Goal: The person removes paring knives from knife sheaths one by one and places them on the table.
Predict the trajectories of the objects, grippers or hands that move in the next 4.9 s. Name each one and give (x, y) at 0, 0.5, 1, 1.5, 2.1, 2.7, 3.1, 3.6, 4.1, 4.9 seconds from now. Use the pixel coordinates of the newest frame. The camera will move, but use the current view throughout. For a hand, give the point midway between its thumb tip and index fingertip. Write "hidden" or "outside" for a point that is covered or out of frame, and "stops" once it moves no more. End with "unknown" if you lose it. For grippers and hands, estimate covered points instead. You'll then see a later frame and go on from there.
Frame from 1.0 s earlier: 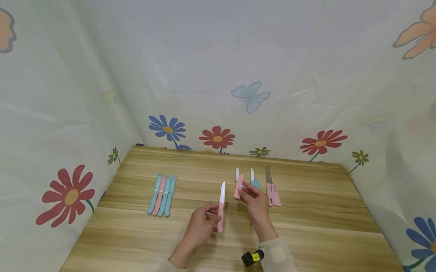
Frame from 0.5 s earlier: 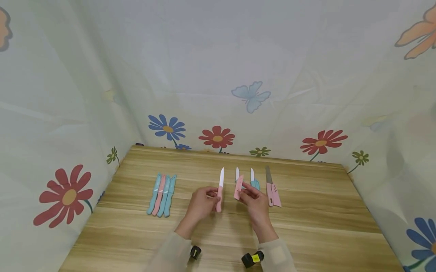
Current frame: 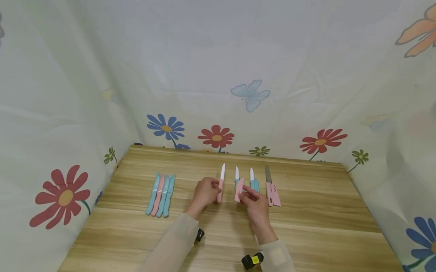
pink knife sheath: (239, 190) (236, 191) (228, 189) (224, 188) stops
left hand: (223, 184) (223, 183) (223, 181) (222, 181) (223, 182) (223, 183) (222, 181) (222, 180) (221, 180) (210, 196)
right hand: (244, 189) (240, 189) (233, 186) (229, 184) (227, 184) (227, 184) (227, 184) (228, 186) (231, 188) (216, 198)

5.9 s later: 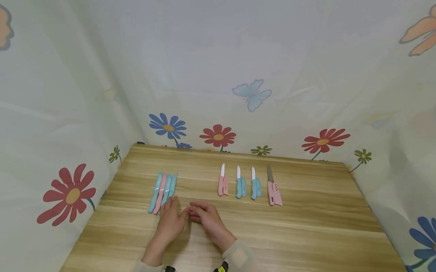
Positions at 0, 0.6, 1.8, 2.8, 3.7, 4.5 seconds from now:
blue paring knife: (171, 194) (174, 197) (190, 204) (216, 207) (229, 212) (230, 213)
blue knife sheath: (174, 181) (174, 184) (189, 187) (217, 189) (232, 195) (232, 196)
left hand: (186, 201) (184, 200) (191, 201) (218, 208) (231, 213) (232, 214)
right hand: (196, 203) (186, 201) (198, 204) (220, 208) (233, 214) (234, 215)

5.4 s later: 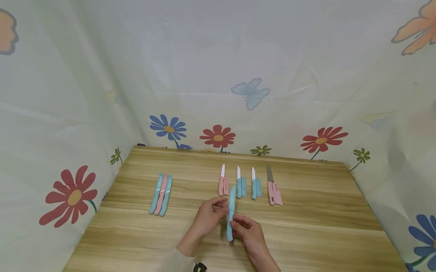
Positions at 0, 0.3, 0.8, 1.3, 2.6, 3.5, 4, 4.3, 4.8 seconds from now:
blue paring knife: (231, 215) (230, 216) (230, 216) (230, 216) (230, 221) (227, 224) (229, 219) (227, 209) (218, 188)
blue knife sheath: (232, 198) (232, 198) (232, 199) (231, 198) (232, 191) (221, 179) (208, 179) (205, 181) (204, 181)
left hand: (231, 203) (233, 198) (234, 198) (233, 196) (234, 189) (222, 178) (210, 178) stops
right hand: (233, 217) (233, 218) (233, 219) (232, 219) (232, 223) (230, 226) (231, 220) (231, 209) (221, 190)

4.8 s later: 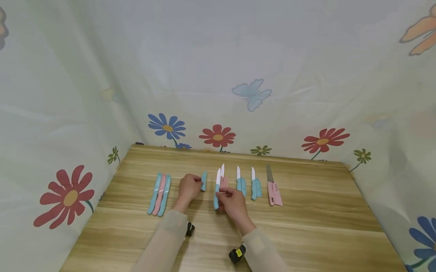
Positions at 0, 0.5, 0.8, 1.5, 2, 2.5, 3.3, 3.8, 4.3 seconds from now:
blue paring knife: (217, 189) (210, 182) stops
left hand: (206, 179) (204, 178) (204, 179) (204, 181) (205, 181) (205, 181) (202, 183) (196, 191) (182, 199)
right hand: (221, 190) (214, 180) (212, 179) (211, 185) (212, 184) (212, 185) (209, 185) (200, 194) (188, 200)

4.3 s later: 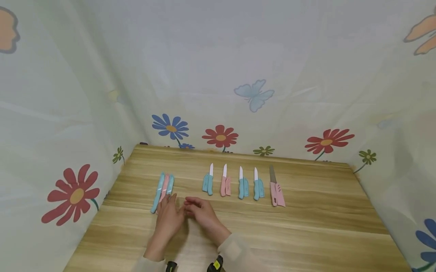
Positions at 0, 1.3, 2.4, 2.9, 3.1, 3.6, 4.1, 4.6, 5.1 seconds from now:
blue paring knife: (168, 193) (175, 198) (198, 209) (212, 216) (217, 217) (225, 222) (232, 226) (234, 229) (234, 229)
blue knife sheath: (170, 182) (176, 185) (197, 192) (212, 198) (217, 199) (225, 203) (233, 207) stops
left hand: (184, 198) (178, 198) (201, 208) (216, 215) (221, 217) (228, 222) (234, 226) (237, 228) (237, 229)
right hand: (191, 200) (184, 205) (206, 210) (218, 214) (222, 216) (229, 221) (236, 226) (238, 228) (238, 229)

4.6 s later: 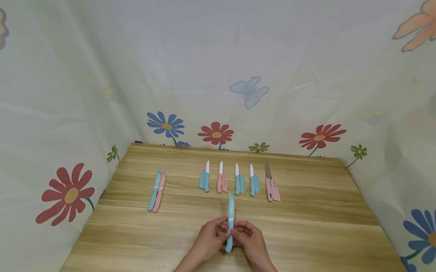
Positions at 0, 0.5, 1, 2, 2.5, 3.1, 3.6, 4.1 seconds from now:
left hand: (233, 224) (234, 225) (233, 225) (232, 225) (232, 225) (232, 225) (232, 212) (232, 211)

